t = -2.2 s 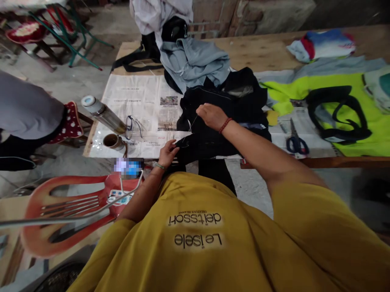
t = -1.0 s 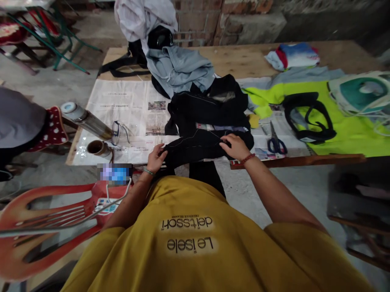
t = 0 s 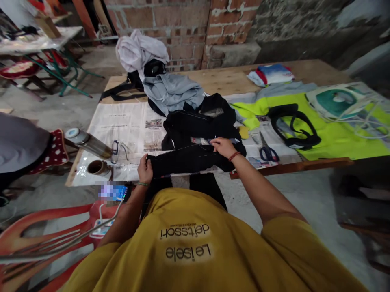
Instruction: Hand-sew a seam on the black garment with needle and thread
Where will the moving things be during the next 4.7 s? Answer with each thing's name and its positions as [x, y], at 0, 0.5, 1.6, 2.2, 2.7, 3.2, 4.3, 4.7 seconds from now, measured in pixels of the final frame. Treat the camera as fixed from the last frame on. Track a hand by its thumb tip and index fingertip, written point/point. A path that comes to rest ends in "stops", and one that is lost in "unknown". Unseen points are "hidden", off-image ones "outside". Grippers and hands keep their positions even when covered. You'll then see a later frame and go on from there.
needle with white thread: [208, 142] [212, 120] [211, 122] [200, 134] stops
left hand: [148, 160]/[147, 154] [149, 160]/[148, 154] [149, 160]/[148, 155] [147, 159]/[146, 154] [152, 160]/[148, 154] [146, 148]/[146, 146] [164, 169]/[165, 171] [163, 166]/[163, 165]
right hand: [211, 143]/[208, 144] [215, 119]/[212, 119] [214, 126]/[211, 125] [222, 152]/[221, 154] [219, 155]/[217, 154] [225, 135]/[221, 135] [197, 172]/[193, 172] [157, 178]/[156, 162]

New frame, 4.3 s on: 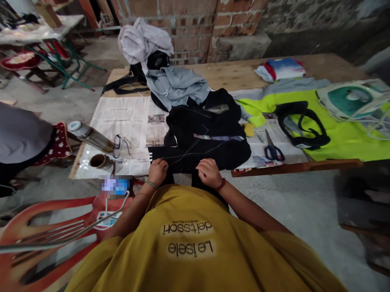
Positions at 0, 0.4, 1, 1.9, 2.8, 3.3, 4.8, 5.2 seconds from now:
black garment: [204, 132] [207, 133] [207, 130] [206, 132] [205, 132] [206, 130] [212, 127] [213, 127]
needle with white thread: [196, 144] [196, 144] [174, 159] [158, 162] [161, 161] [164, 162] [196, 167] [202, 166]
left hand: [167, 166]/[167, 167] [165, 162]/[165, 161] [171, 162]/[170, 162] [155, 160]/[153, 157] [160, 159]/[159, 157] [160, 161]/[161, 160] [193, 173]/[194, 169] [198, 170]/[200, 172]
right hand: [199, 170]/[195, 169] [159, 174]/[158, 158] [169, 172]/[169, 166] [198, 170]/[193, 170] [186, 174]/[184, 168] [194, 165]/[192, 166] [201, 172]/[199, 167] [203, 168]/[201, 168]

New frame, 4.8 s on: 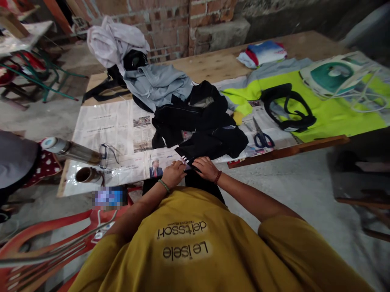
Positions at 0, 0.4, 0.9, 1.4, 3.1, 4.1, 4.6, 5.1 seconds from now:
dark-handled scissors: [261, 136] [261, 136] [261, 136] [261, 136] [260, 153] [211, 179] [211, 180] [202, 176]
needle with white thread: [186, 166] [192, 164] [187, 169] [167, 161] [180, 162] [186, 165] stops
left hand: [185, 173]/[185, 168] [190, 168]/[192, 171] [183, 172]/[187, 175] [163, 165]/[167, 164] [179, 164]/[182, 162] [183, 167]/[186, 167] stops
right hand: [194, 170]/[191, 165] [194, 166]/[193, 166] [206, 158]/[200, 157] [197, 155]/[192, 154] [255, 157]/[258, 154] [213, 183]/[208, 182] [214, 180]/[205, 184] [205, 174]/[198, 180]

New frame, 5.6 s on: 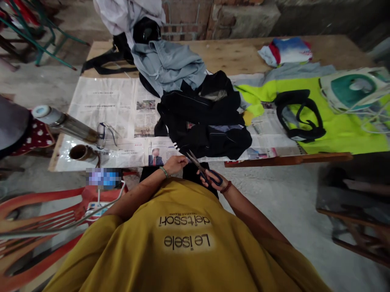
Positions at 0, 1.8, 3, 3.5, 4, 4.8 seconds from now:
dark-handled scissors: [204, 171] [272, 145] hidden [257, 135] stops
needle with white thread: [188, 161] [186, 161] [182, 160] [174, 163] [174, 160] [172, 166]
left hand: [185, 164]/[187, 165] [185, 162]/[186, 163] [182, 161]/[181, 161] [172, 158]/[170, 158] [177, 163]/[175, 164] [167, 170]/[168, 168]
right hand: [206, 170]/[198, 173] [265, 148]/[276, 148] unknown

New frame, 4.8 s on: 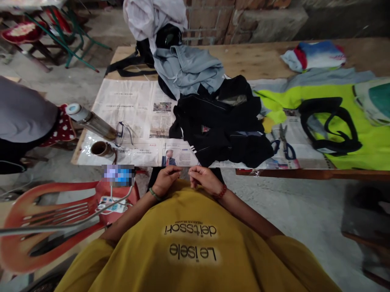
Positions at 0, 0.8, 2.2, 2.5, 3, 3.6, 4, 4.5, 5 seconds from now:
needle with white thread: [186, 170] [186, 172] [194, 170] [191, 177] [188, 179] [188, 178] [181, 174] [186, 175] [187, 175]
left hand: [181, 173]/[181, 171] [184, 181]/[185, 171] unknown
right hand: [189, 172]/[190, 175] [189, 177]/[188, 177] [197, 169]/[196, 170] [196, 176]/[192, 177] [193, 177]/[190, 179] [191, 176]/[189, 177] [183, 177]/[181, 178] [188, 175]/[186, 177] [189, 176]/[188, 178]

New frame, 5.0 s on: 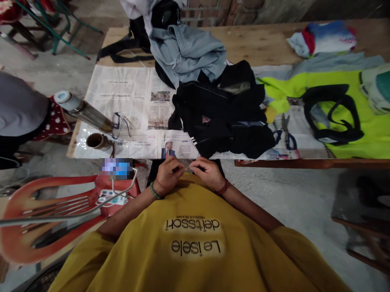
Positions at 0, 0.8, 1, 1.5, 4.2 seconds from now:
needle with white thread: [188, 166] [187, 167] [186, 168] [189, 166] outside
left hand: [185, 167]/[184, 169] [187, 169]/[183, 170] [186, 168]/[181, 168] [182, 166]/[177, 164] [164, 174]/[162, 169]
right hand: [191, 167]/[190, 170] [188, 170]/[187, 172] [189, 169]/[187, 172] [196, 167]/[194, 169] outside/[383, 169]

